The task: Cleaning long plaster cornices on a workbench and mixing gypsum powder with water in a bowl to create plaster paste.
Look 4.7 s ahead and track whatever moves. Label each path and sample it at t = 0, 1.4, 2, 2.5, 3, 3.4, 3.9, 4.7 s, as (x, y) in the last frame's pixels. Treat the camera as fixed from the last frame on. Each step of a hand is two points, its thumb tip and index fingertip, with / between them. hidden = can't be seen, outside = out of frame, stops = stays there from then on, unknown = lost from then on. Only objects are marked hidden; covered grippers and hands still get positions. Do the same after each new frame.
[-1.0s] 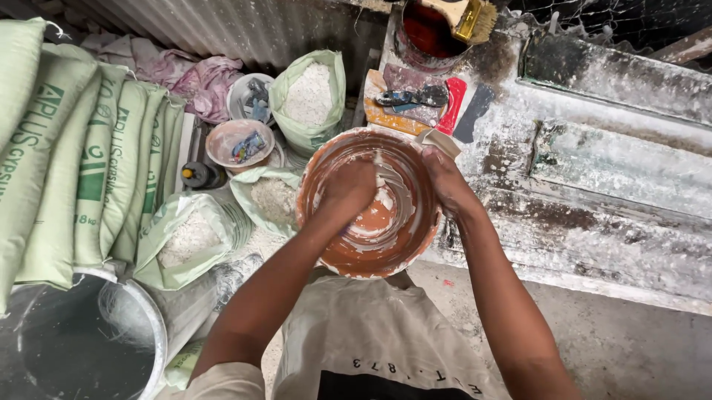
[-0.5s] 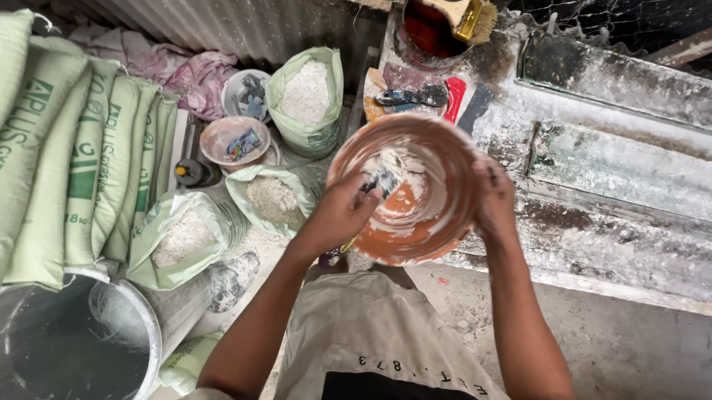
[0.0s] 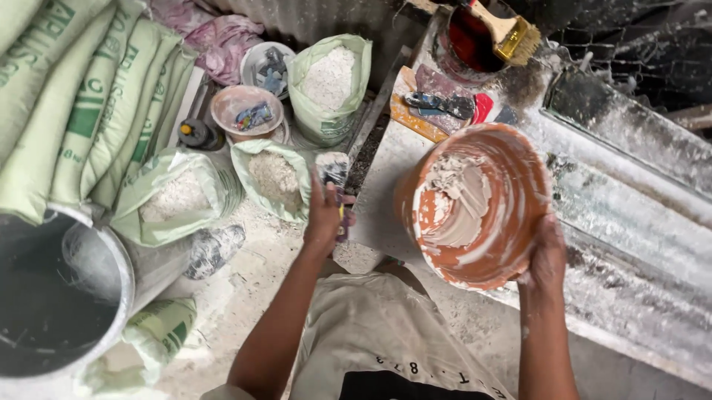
orange plastic mixing bowl: (476, 207) (496, 188) (450, 218) (397, 222) (393, 223) (378, 214) (383, 222) (379, 221)
plaster-covered putty knife: (336, 191) hidden (333, 177) (353, 238) hidden hidden hidden (353, 208)
left hand: (331, 180)/(320, 167) (371, 232)/(369, 218) (333, 188)/(331, 172) (350, 243)/(343, 226) (353, 197)/(356, 180) (356, 201)/(355, 196) (342, 212)/(337, 210) (344, 213)/(336, 214)
right hand: (549, 215)/(536, 195) (575, 181)/(557, 168) (528, 210)/(511, 192) (432, 168)/(426, 154) (346, 175)/(345, 171) (346, 165)/(347, 161) (346, 166)/(344, 154) (348, 166)/(346, 153)

